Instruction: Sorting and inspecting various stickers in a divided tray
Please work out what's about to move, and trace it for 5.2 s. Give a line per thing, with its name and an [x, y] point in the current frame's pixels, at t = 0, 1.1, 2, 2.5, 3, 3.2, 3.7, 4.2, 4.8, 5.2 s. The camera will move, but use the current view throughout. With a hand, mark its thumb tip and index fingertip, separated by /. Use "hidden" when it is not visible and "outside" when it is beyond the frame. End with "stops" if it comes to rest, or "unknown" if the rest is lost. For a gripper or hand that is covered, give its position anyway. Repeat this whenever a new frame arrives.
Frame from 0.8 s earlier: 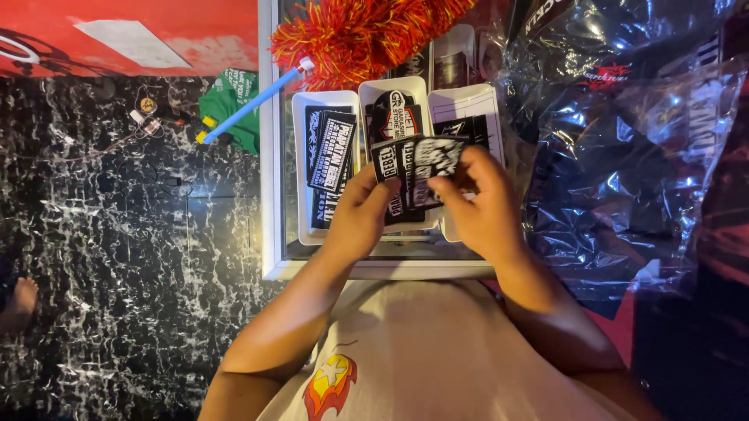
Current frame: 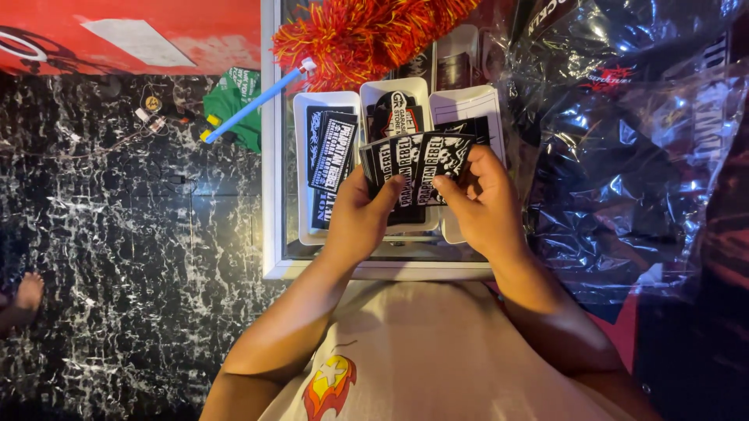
stack of black printed stickers: [398, 171] [397, 180] [392, 178] [375, 169] [389, 172] [389, 171] [405, 192] [367, 161] [376, 171] [351, 169]
black skull sticker with white back: [442, 168] [424, 177] [431, 182] [459, 180] [479, 161] [481, 167] [484, 170] [439, 185] [407, 168] [398, 199]
left hand: [399, 181]/[401, 182] [404, 184]/[408, 180] [394, 187]/[397, 184] [382, 169]/[390, 160] [389, 178]/[389, 164] [388, 176]/[389, 160] [398, 187]/[416, 174] [371, 166]/[365, 151] [376, 178]/[374, 159] [358, 171]/[351, 155]
right hand: [434, 179]/[446, 161] [427, 183]/[436, 180] [433, 181]/[442, 175] [461, 180]/[469, 182] [491, 164]/[493, 168] [486, 173]/[478, 171] [495, 177]/[493, 191] [448, 183]/[460, 141] [423, 172]/[437, 128] [416, 175]/[429, 135]

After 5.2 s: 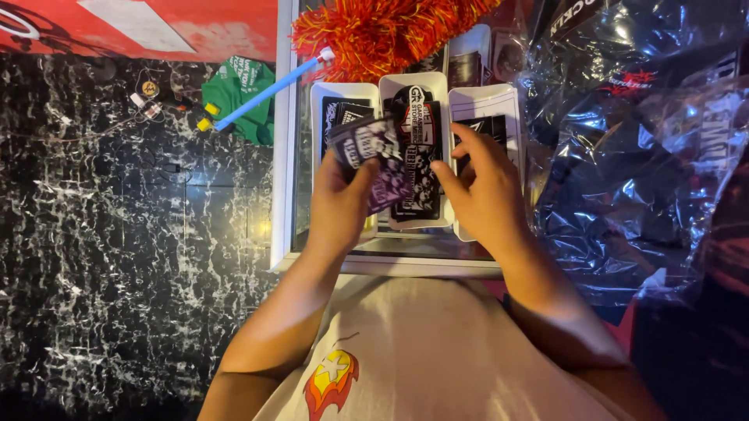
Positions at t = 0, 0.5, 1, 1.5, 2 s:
stack of black printed stickers: [370, 161] [361, 161] [428, 177] [437, 155] [459, 171]
left hand: [377, 163]/[370, 147] [374, 154]/[378, 143] [420, 198]/[425, 173] [402, 170]/[412, 154] [424, 176]/[436, 166]
right hand: [434, 170]/[450, 130] [432, 170]/[446, 126] [436, 184]/[434, 157] [468, 162]/[471, 153] [483, 169]/[479, 162]

